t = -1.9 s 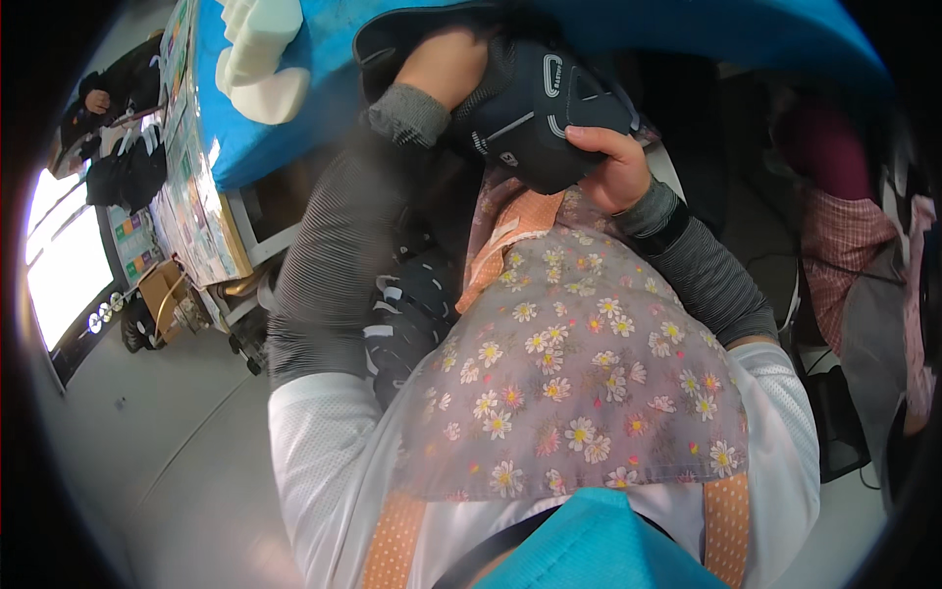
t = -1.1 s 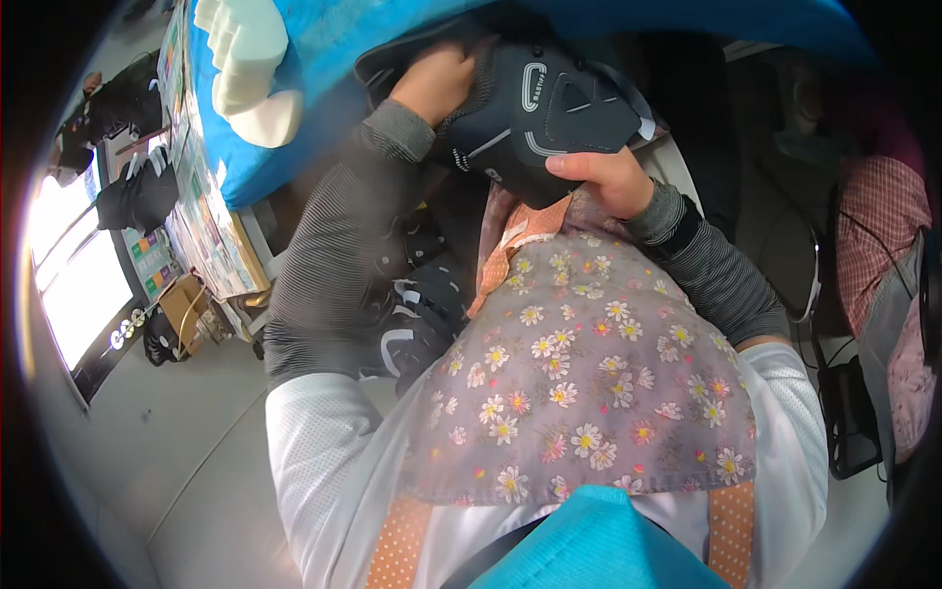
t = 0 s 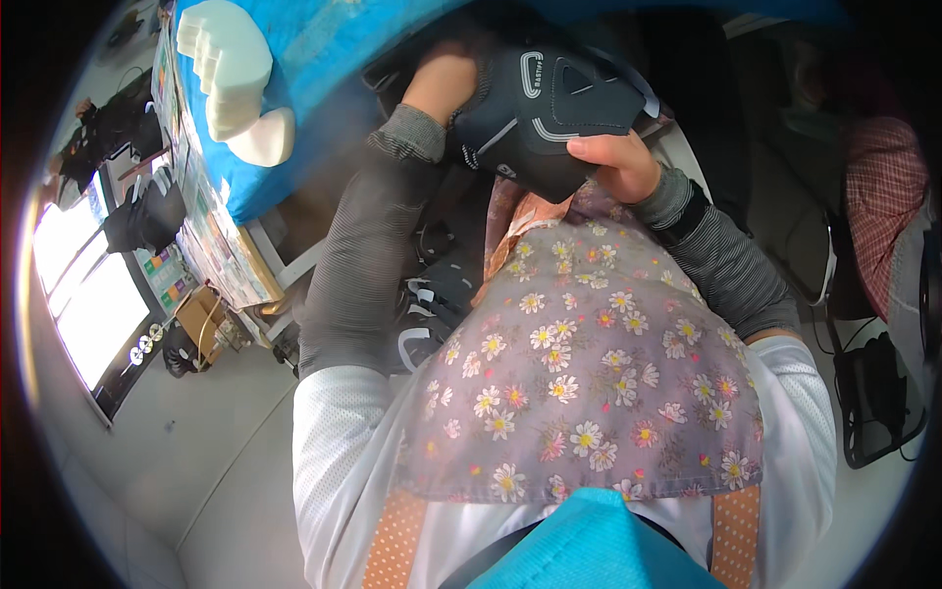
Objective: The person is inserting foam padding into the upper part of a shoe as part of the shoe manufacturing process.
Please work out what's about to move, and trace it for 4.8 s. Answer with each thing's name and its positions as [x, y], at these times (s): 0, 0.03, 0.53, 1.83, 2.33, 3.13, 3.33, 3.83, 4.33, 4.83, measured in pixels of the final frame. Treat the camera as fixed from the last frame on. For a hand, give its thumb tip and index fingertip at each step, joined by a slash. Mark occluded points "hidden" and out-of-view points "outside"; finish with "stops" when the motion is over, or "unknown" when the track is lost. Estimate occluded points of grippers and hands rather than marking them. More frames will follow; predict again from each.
black shoe upper: [523, 100] [520, 99] [502, 90] [483, 102] [479, 125] [511, 112] [511, 120] [503, 123] [510, 124] [509, 111]
left hand: [472, 65]/[477, 52] [473, 65]/[478, 52] [444, 46]/[434, 51] [432, 106]/[377, 94] [428, 65]/[364, 58] [446, 42]/[442, 32] [441, 57]/[449, 37] [442, 31]/[427, 57] [430, 58]/[427, 34] [454, 48]/[443, 42]
right hand: [571, 148]/[538, 126] [570, 150]/[538, 126] [542, 149]/[527, 123] [553, 120]/[527, 109] [552, 104]/[508, 116] [564, 94]/[533, 99] [558, 117]/[524, 120] [545, 125]/[520, 116] [563, 127]/[538, 125] [550, 123]/[518, 117]

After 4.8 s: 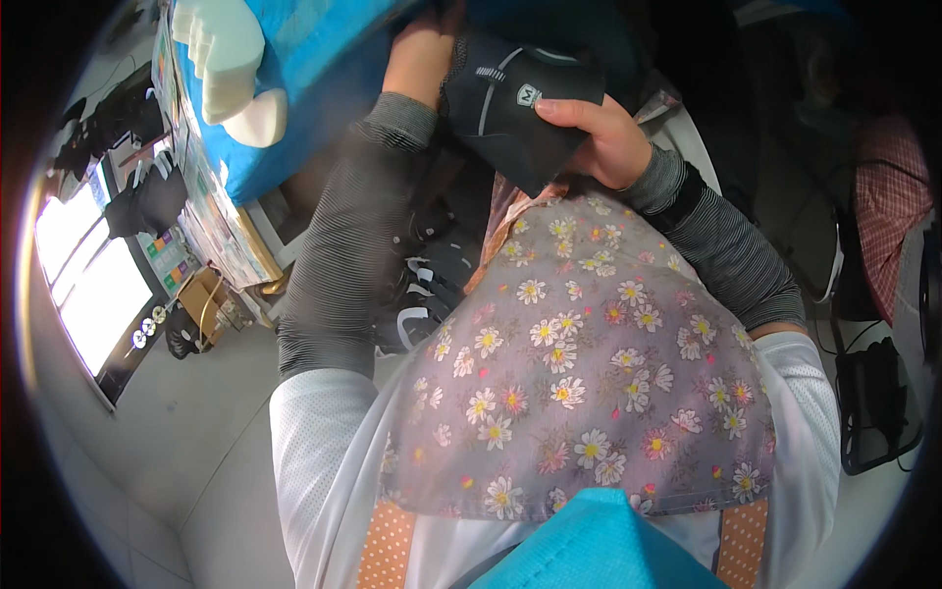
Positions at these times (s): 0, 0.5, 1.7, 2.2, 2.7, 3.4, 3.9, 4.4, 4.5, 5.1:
black shoe upper: [509, 88] [507, 94] [501, 86] [507, 85] [506, 90] [504, 82] [480, 90] [479, 86] [479, 87] [487, 88]
left hand: [454, 25]/[443, 19] [444, 32]/[441, 17] [454, 25]/[430, 17] [442, 4]/[426, 18] [452, 20]/[440, 15] [401, 29]/[395, 26] [378, 65]/[394, 55] [424, 106]/[437, 118] [430, 112]/[428, 112] [388, 37]/[383, 61]
right hand: [549, 101]/[517, 95] [564, 101]/[538, 99] [546, 101]/[515, 91] [554, 96]/[524, 90] [560, 99]/[531, 97] [546, 129]/[527, 108] [565, 111]/[543, 85] [577, 97]/[546, 83] [589, 76]/[542, 79] [583, 105]/[542, 69]

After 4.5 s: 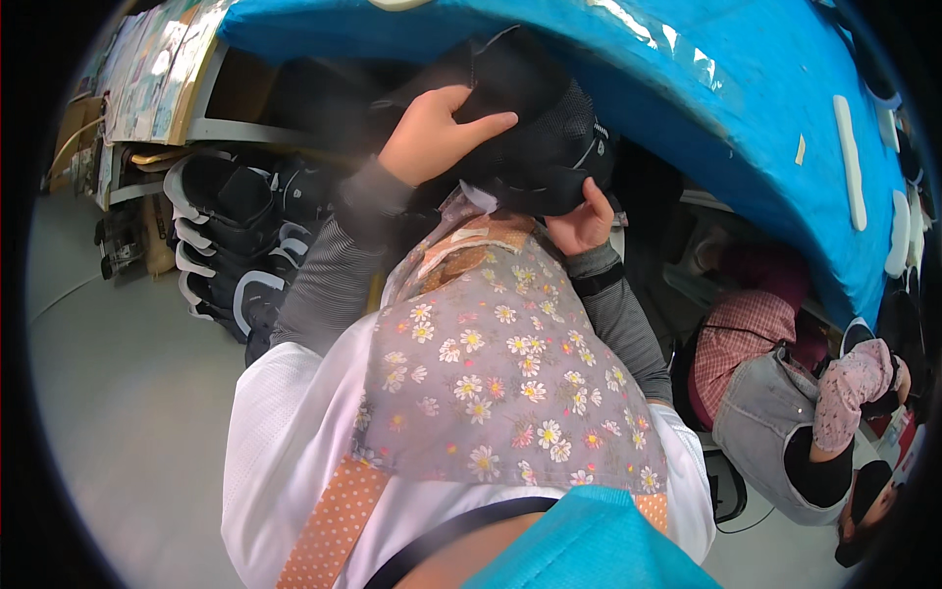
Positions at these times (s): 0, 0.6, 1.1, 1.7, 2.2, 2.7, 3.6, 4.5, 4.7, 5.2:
black shoe upper: [530, 127] [572, 139] [565, 137] [574, 144] [558, 158] [559, 161] [543, 170] stops
left hand: [507, 115]/[486, 112] [583, 60]/[550, 62] [557, 68]/[584, 53] [590, 77]/[569, 68] [576, 104]/[555, 99] [571, 84]/[546, 87] [569, 93]/[548, 96] [564, 82]/[542, 86] [560, 77]/[533, 85] [566, 77]/[541, 81]
right hand: [593, 175]/[557, 154] [608, 193]/[592, 153] [610, 187]/[581, 151] [603, 181]/[585, 153] [588, 185]/[564, 153] [598, 183]/[558, 157] [593, 172]/[557, 146] unknown

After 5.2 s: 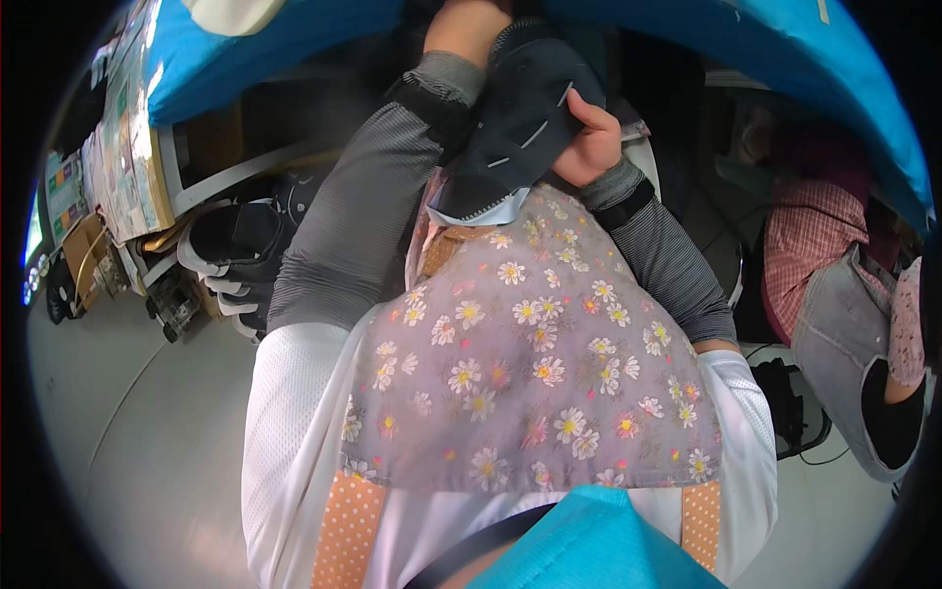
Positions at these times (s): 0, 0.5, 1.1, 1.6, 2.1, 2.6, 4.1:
black shoe upper: [524, 96] [515, 87] [516, 86] [516, 87] [517, 88] [513, 85] [363, 169]
left hand: outside/[490, 5] outside outside/[472, 1] outside outside outside [263, 264]/[229, 212]
right hand: [582, 84]/[531, 72] [589, 83]/[541, 71] [579, 87]/[530, 77] [575, 94]/[547, 84] [573, 99]/[536, 91] [578, 91]/[537, 82] [536, 278]/[501, 200]

